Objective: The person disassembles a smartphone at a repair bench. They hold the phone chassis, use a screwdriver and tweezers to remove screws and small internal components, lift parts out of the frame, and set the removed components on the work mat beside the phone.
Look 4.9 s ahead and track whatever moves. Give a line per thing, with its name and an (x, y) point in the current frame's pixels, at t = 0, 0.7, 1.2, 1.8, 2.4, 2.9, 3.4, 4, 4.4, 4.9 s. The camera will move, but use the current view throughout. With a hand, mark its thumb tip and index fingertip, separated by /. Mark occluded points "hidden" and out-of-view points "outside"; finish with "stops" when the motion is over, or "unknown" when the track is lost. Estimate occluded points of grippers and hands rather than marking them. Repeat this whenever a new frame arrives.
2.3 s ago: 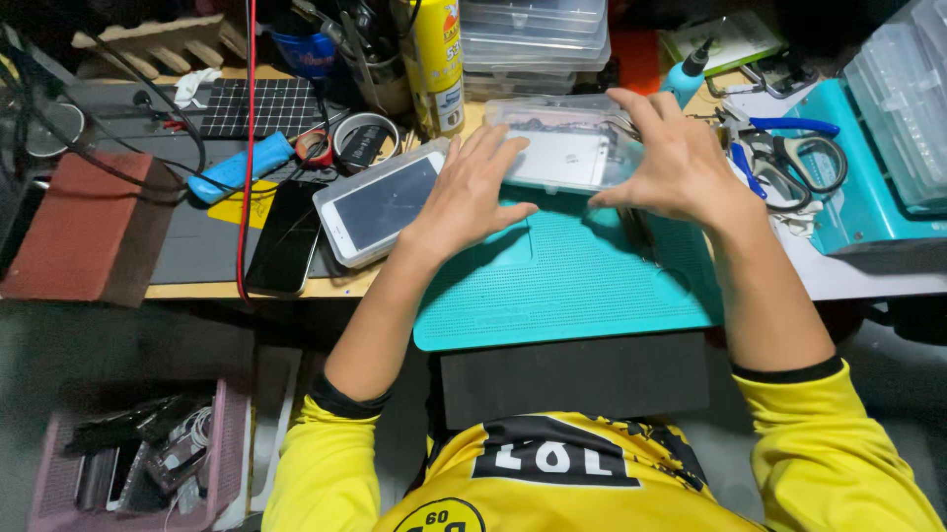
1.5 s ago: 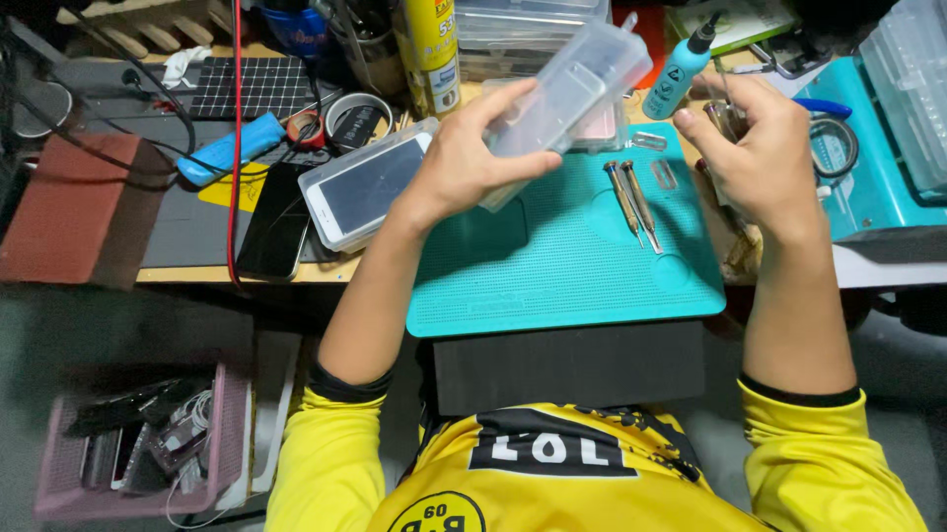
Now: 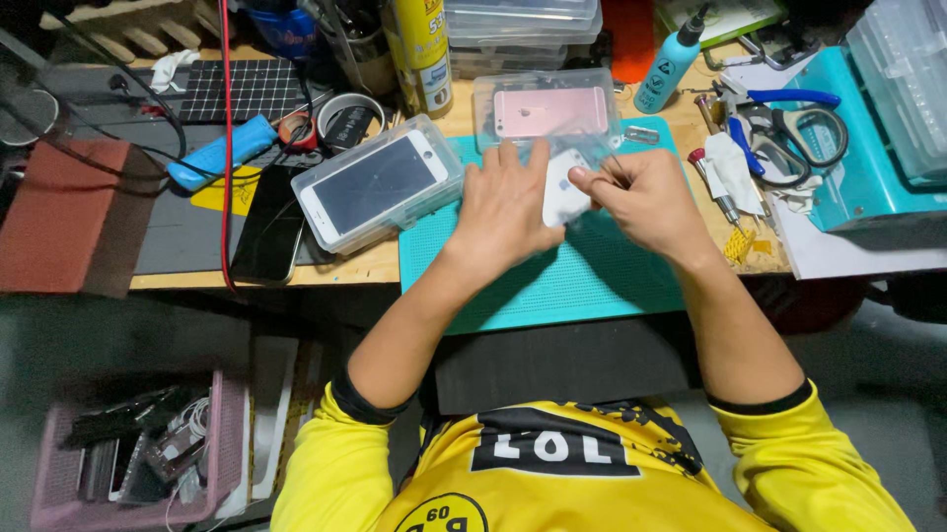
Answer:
clear plastic parts case with hinged lid: (556, 182) (562, 228) (552, 226) (545, 229) (561, 217) (551, 204) stops
silver iPhone back housing: (562, 189) (548, 240) (535, 243) (533, 244) (560, 219) (560, 171) (543, 148) (520, 134) (498, 145) (467, 142)
curved metal tweezers: (604, 174) (638, 148) (644, 158) (554, 206) (607, 180) (632, 165) (649, 182) (675, 124) (630, 165) (555, 210)
left hand: (553, 230)/(537, 147) (544, 254)/(543, 189) (516, 126)/(511, 80) (509, 140)/(503, 77) (528, 68)/(525, 68) (512, 95)/(494, 34) (515, 155)/(526, 150) (496, 154)/(509, 132) (481, 173)/(489, 141) (459, 172)/(461, 143)
right hand: (583, 175)/(606, 205) (615, 189)/(648, 178) (612, 185)/(631, 174) (567, 250)/(550, 204) (596, 203)/(592, 191) (607, 177)/(608, 165) (609, 172)/(610, 131) (645, 127)/(632, 126) (619, 174)/(606, 164) (565, 218)/(567, 205)

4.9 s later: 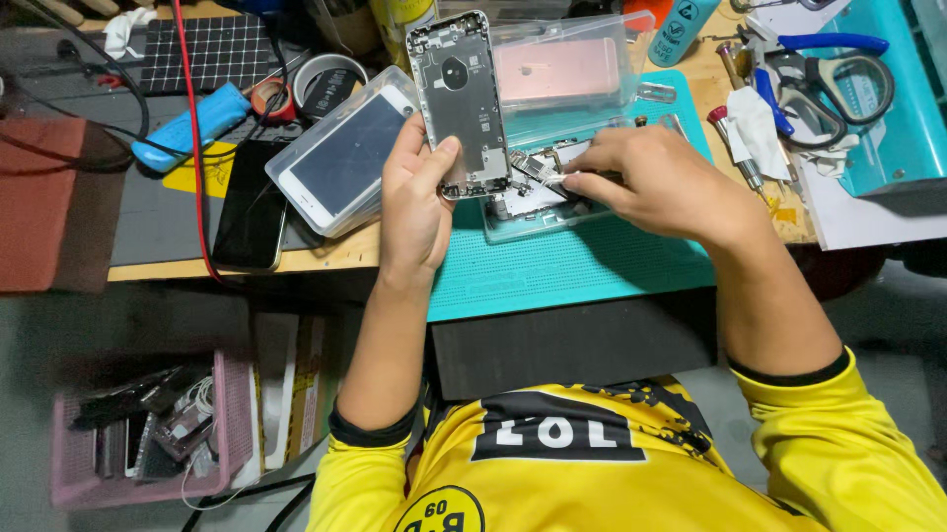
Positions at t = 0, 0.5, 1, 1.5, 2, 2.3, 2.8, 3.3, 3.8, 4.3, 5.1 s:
silver iPhone back housing: (460, 105) (451, 108) (439, 122) (504, 132) (501, 116) (509, 106) (523, 105) (520, 110) stops
curved metal tweezers: (559, 180) (559, 204) (557, 201) (589, 144) (527, 137) (502, 144) (499, 138) (491, 144) (500, 141) stops
left hand: (452, 140)/(453, 107) (447, 143)/(435, 105) (442, 149)/(382, 94) (500, 165)/(440, 80) (500, 144)/(487, 102) (512, 145)/(502, 107) (529, 147)/(521, 123) (523, 150)/(515, 129) (528, 151)/(525, 126) (529, 154)/(525, 131) (530, 157)/(529, 134)
right hand: (571, 188)/(573, 173) (581, 211)/(570, 195) (581, 209)/(573, 193) (584, 147)/(586, 130) (546, 151)/(542, 138) (534, 157)/(527, 140) (536, 158)/(523, 136) (530, 166)/(514, 143) (535, 164)/(520, 138) (535, 164)/(523, 145) (532, 161)/(527, 145)

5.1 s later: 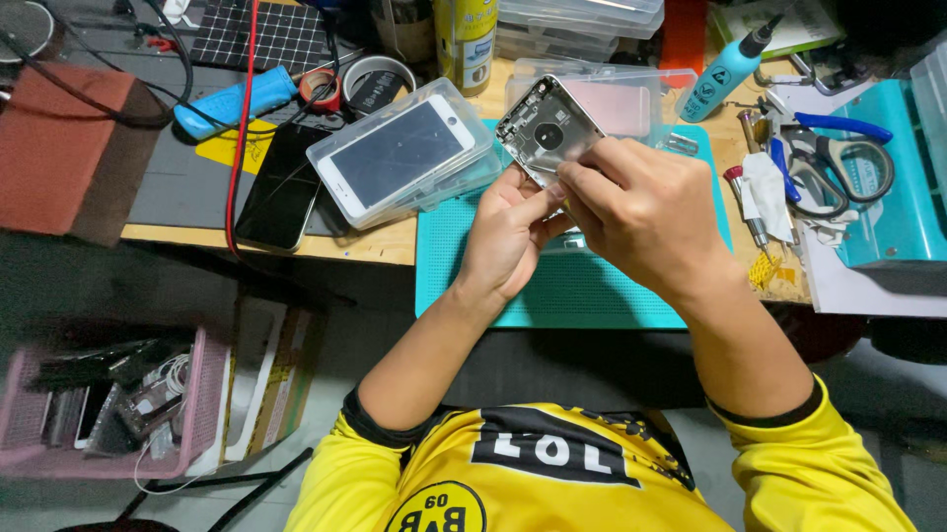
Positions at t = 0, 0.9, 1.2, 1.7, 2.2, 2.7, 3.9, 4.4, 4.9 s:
silver iPhone back housing: (558, 142) (558, 143) (559, 146) (559, 148) (550, 152) (482, 133) (471, 129) (493, 156) (533, 228)
curved metal tweezers: (545, 168) (546, 164) (545, 169) (545, 171) (602, 149) (650, 139) (551, 204) (624, 162) (639, 151)
tiny silver metal piece: hidden hidden hidden hidden hidden hidden hidden (599, 157) (579, 147)
left hand: (560, 183)/(561, 162) (559, 184)/(560, 161) (561, 185)/(561, 166) (558, 188)/(561, 168) (539, 183)/(541, 154) (464, 155)/(479, 139) (452, 151)/(462, 127) (472, 167)/(491, 161) (513, 217)/(528, 191)
right hand: (568, 186)/(568, 171) (571, 185)/(568, 169) (570, 190)/(566, 171) (568, 193)/(563, 172) (611, 149)/(614, 145) (650, 150)/(656, 134) (566, 212)/(575, 205) (621, 168)/(630, 163) (640, 160)/(647, 146)

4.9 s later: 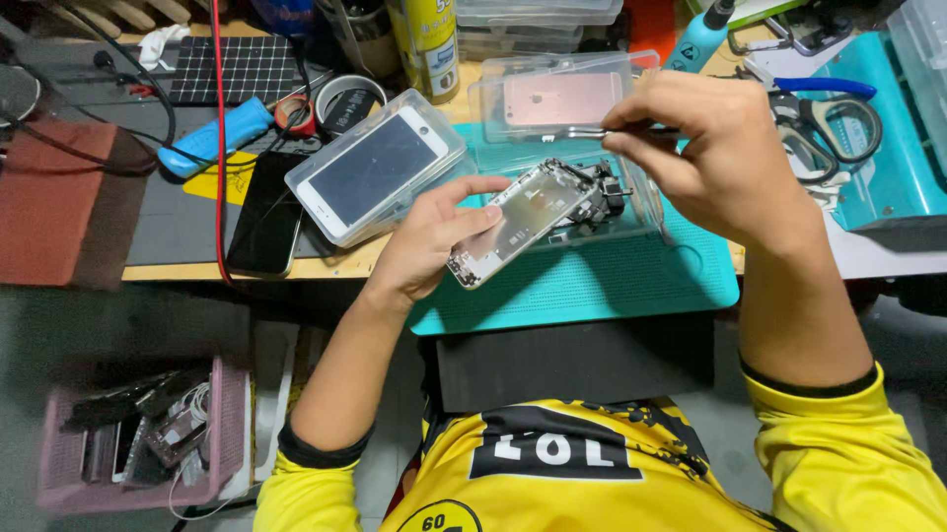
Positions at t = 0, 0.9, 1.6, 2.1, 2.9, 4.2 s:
silver iPhone back housing: (518, 223) (541, 265) (538, 263) (536, 266) (537, 263) (532, 194)
curved metal tweezers: (610, 133) (562, 209) (558, 209) (557, 210) (557, 210) (611, 147)
tiny silver metal piece: (549, 136) (532, 224) (528, 225) (527, 228) (528, 226) hidden
left hand: (495, 214)/(510, 186) (517, 248)/(530, 231) (514, 247)/(529, 237) (514, 250)/(529, 238) (514, 247)/(529, 236) (501, 203)/(519, 196)
right hand: (612, 143)/(617, 128) (589, 214)/(583, 195) (585, 214)/(581, 195) (588, 215)/(582, 200) (591, 215)/(583, 200) (586, 158)/(598, 154)

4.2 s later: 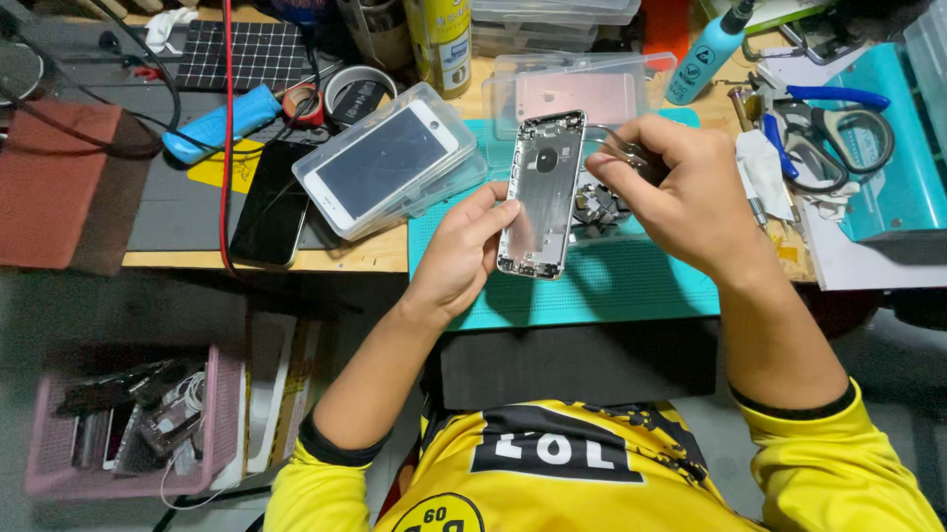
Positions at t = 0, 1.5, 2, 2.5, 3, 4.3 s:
silver iPhone back housing: (542, 194) (490, 207) stops
curved metal tweezers: (624, 149) (598, 185) (655, 143) (656, 154) (663, 164) (628, 166)
small black flex cable part: hidden hidden (614, 155) (621, 163) (618, 185) (597, 189)
left hand: (509, 202)/(528, 195) (457, 192)/(477, 199) stops
right hand: (599, 160)/(611, 156) (594, 195)/(598, 182) (637, 160)/(639, 159) (638, 177)/(634, 174) (639, 188)/(635, 180) (619, 186)/(616, 174)

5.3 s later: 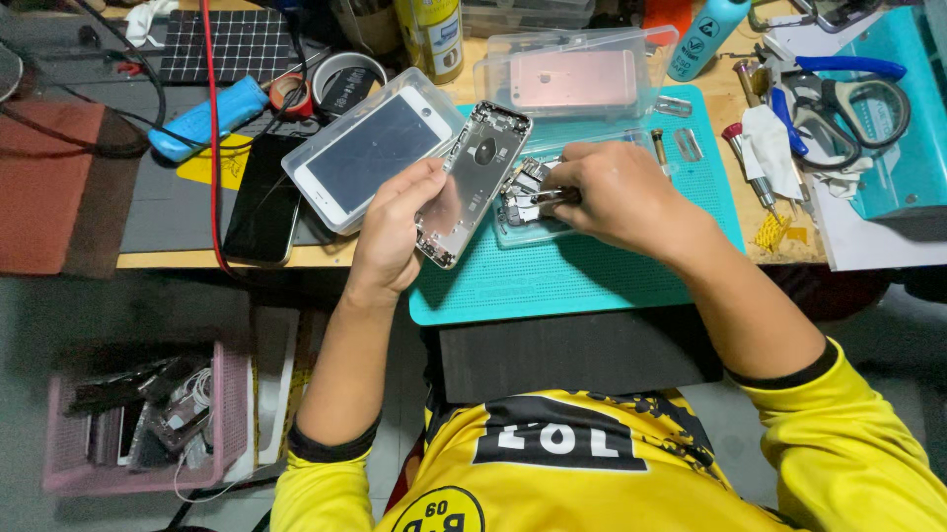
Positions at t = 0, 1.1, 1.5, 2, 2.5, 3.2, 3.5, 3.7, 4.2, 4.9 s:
silver iPhone back housing: (472, 183) (497, 205) (501, 209) (502, 209) (430, 234) (430, 234) (430, 234) (430, 234) hidden hidden
curved metal tweezers: (547, 198) (644, 118) (632, 127) (632, 129) (615, 128) (624, 136) (617, 143) (600, 156) (608, 144) (595, 163)
small black flex cable part: hidden (604, 148) (593, 155) (593, 156) (578, 162) (569, 163) (558, 167) (550, 179) (555, 165) (546, 166)
left hand: (436, 175)/(451, 172) (473, 179)/(487, 185) (474, 187)/(473, 182) (475, 194)/(453, 180) (569, 178)/(561, 153) (558, 181)/(565, 163) (561, 187)/(549, 146) (561, 192)/(548, 130) (546, 177)/(532, 140) (537, 178)/(523, 141)
right hand: (553, 211)/(551, 188) (619, 149)/(614, 145) (610, 157)/(606, 158) (608, 155)/(604, 157) (592, 157)/(586, 159) (582, 163)/(585, 149) (576, 173)/(580, 160) (577, 175)/(573, 166) (582, 159)/(577, 153) (586, 169)/(580, 157)

